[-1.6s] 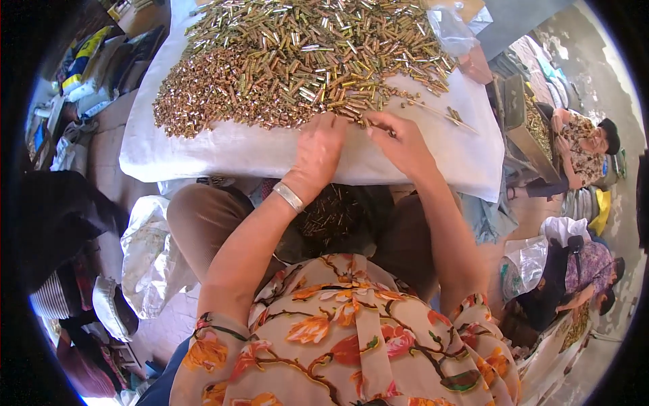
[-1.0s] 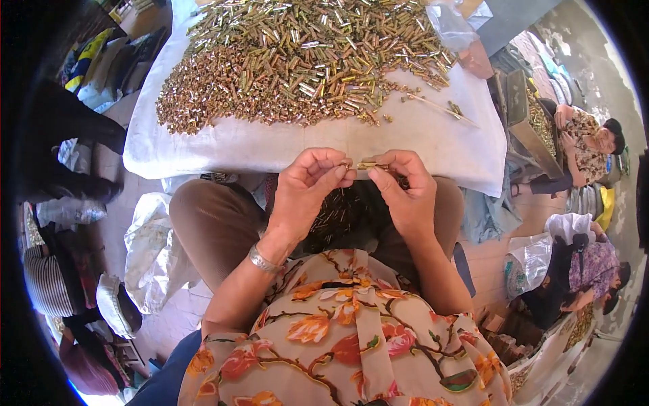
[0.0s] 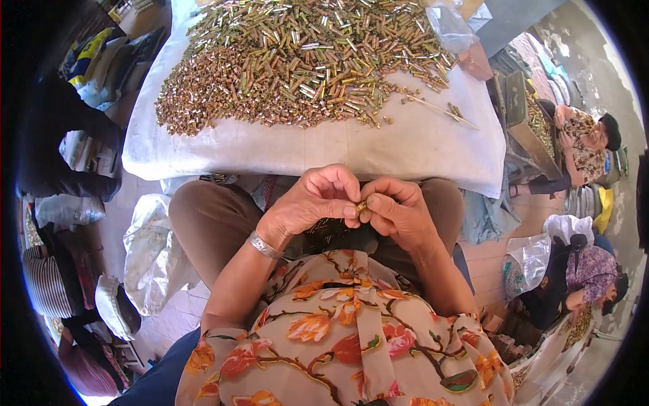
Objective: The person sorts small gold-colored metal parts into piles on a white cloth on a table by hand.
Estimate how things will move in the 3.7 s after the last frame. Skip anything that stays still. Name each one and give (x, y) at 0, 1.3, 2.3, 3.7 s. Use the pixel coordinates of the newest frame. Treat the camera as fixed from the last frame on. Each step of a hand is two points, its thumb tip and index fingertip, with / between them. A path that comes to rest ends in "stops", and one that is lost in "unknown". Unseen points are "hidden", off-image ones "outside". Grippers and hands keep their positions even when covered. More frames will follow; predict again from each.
gold metal sleeve: hidden (385, 145) (363, 174) hidden
left hand: (353, 207)/(354, 195) (347, 120)/(351, 113) (346, 182)/(342, 163) (356, 140)/(357, 134)
right hand: (376, 195)/(364, 192) (394, 148)/(386, 144) (377, 180)/(372, 171) (381, 116)/(375, 111)

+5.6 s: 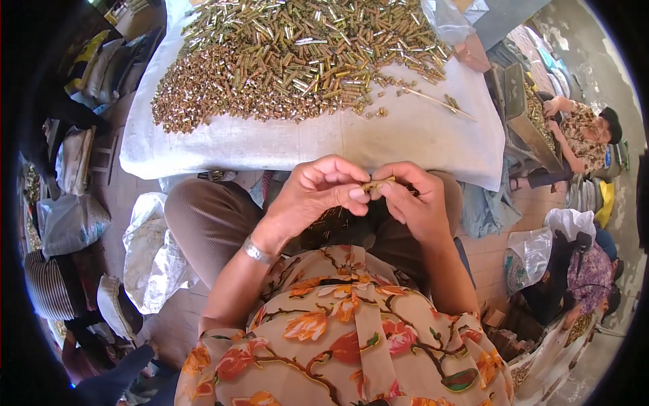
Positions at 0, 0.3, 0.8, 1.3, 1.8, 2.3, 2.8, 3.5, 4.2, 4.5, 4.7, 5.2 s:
gold metal sleeve: hidden hidden hidden (375, 114) (366, 173) (357, 179) (357, 208) hidden hidden hidden hidden hidden
gold metal sleeve: hidden hidden hidden hidden hidden hidden hidden hidden (357, 149) (354, 169) (355, 173) (359, 192)
small gold cone nut: hidden hidden hidden hidden hidden hidden hidden hidden (325, 147) (343, 168) (345, 173) hidden
left hand: (358, 189)/(364, 178) (358, 190)/(359, 182) (355, 114)/(357, 107) (347, 129)/(350, 122) (341, 179)/(343, 165) (345, 187)/(339, 165) (347, 213)/(357, 186) (301, 125)/(296, 118) (319, 154)/(321, 143) (338, 176)/(338, 156) (341, 182)/(337, 157) (345, 199)/(349, 171)
right hand: (386, 185)/(382, 173) (382, 182)/(368, 182) (371, 94)/(373, 93) (375, 123)/(375, 112) (371, 178)/(377, 166) (372, 187)/(372, 175) (370, 206)/(360, 199) (345, 109)/(339, 99) (360, 152)/(359, 144) (367, 174)/(367, 161) (368, 179)/(367, 166) (376, 185)/(369, 178)

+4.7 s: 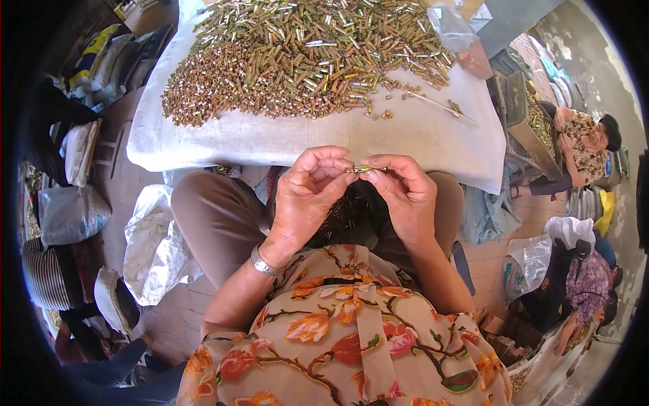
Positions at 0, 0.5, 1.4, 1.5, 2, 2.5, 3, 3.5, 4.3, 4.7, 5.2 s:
gold metal sleeve: (361, 168) (364, 186) hidden hidden hidden hidden hidden hidden hidden hidden hidden
gold metal sleeve: hidden hidden hidden hidden (355, 144) (346, 168) (347, 170) (350, 190) (342, 179) hidden hidden
small gold cone nut: hidden hidden hidden hidden (334, 147) (338, 166) hidden hidden hidden hidden hidden
left hand: (347, 177)/(344, 153) (351, 193)/(355, 166) (311, 121)/(310, 114) (312, 123)/(311, 117) (329, 150)/(333, 144) (331, 172)/(332, 158) (333, 174)/(334, 163) (337, 189)/(351, 174) (331, 178)/(341, 166) (301, 126)/(301, 115) (311, 113)/(309, 106)
right hand: (373, 174)/(372, 162) (381, 180)/(374, 174) (368, 108)/(365, 102) (370, 110)/(366, 103) (364, 151)/(360, 141) (366, 175)/(357, 161) (366, 177)/(359, 162) (364, 192)/(354, 185) (358, 177)/(343, 174) (340, 105)/(337, 110) (352, 106)/(351, 95)

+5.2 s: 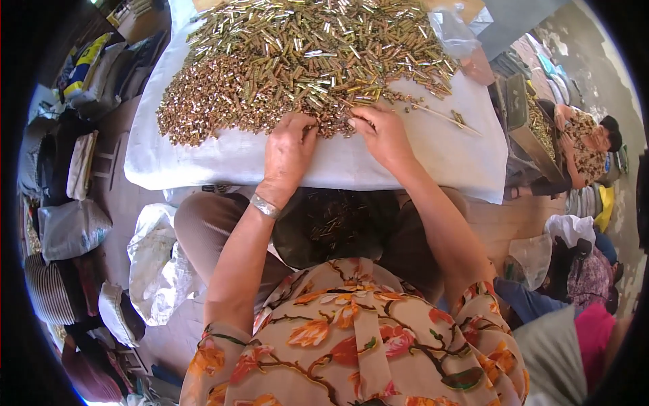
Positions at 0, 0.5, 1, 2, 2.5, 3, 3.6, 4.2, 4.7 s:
gold metal sleeve: (351, 115) (351, 176) (368, 188) (360, 216) (351, 206) (343, 196) (341, 191) (343, 204) (345, 197)
left hand: (314, 130)/(312, 123) (342, 177)/(339, 171) (350, 187)/(354, 179) (348, 216)/(358, 207) (333, 205)/(342, 203) (325, 193)/(333, 190) (324, 189)/(333, 183) (326, 202)/(335, 194) (324, 195)/(336, 191)
right hand: (356, 122)/(354, 110) (364, 186)/(359, 174) (382, 196)/(378, 185) (379, 210)/(365, 208) (367, 201)/(352, 202) (362, 190)/(348, 190) (356, 189)/(346, 189) (356, 197)/(346, 199) (365, 188)/(351, 195)

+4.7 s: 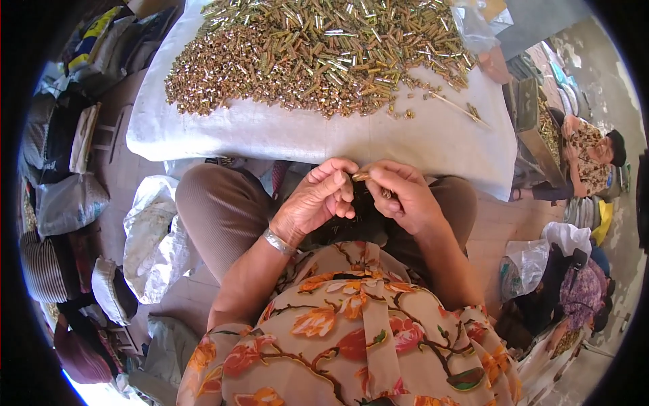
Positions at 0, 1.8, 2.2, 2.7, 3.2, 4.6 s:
gold metal sleeve: hidden (379, 172) (374, 192) (365, 179) (362, 171) (350, 167)
left hand: (338, 173)/(350, 170) (359, 178)/(354, 159) (361, 193)/(364, 179) (349, 174)/(358, 173) (349, 170)/(354, 168) (334, 161)/(346, 159)
right hand: (381, 169)/(366, 175) (388, 179)/(391, 166) (389, 188)/(383, 179) (383, 176)/(373, 172) (378, 168)/(372, 166) (366, 162)/(361, 169)

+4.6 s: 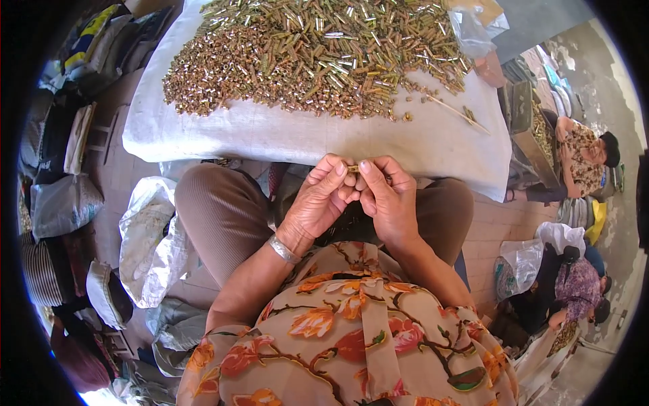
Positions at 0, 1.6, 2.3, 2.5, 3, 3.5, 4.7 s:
gold metal sleeve: hidden (372, 187) (363, 214) (361, 219) (373, 249) (368, 220) (367, 198)
small gold cone nut: hidden (356, 181) (355, 211) hidden hidden hidden hidden
left hand: (337, 162)/(348, 161) (348, 183)/(351, 175) (349, 218)/(348, 192) (347, 225)/(345, 200) (362, 256)/(376, 232) (352, 217)/(364, 208) (356, 202)/(358, 192)
right hand: (369, 163)/(364, 170) (382, 195)/(377, 185) (381, 223)/(378, 211) (379, 227)/(376, 217) (390, 249)/(380, 241) (385, 216)/(371, 212) (378, 201)/(369, 197)

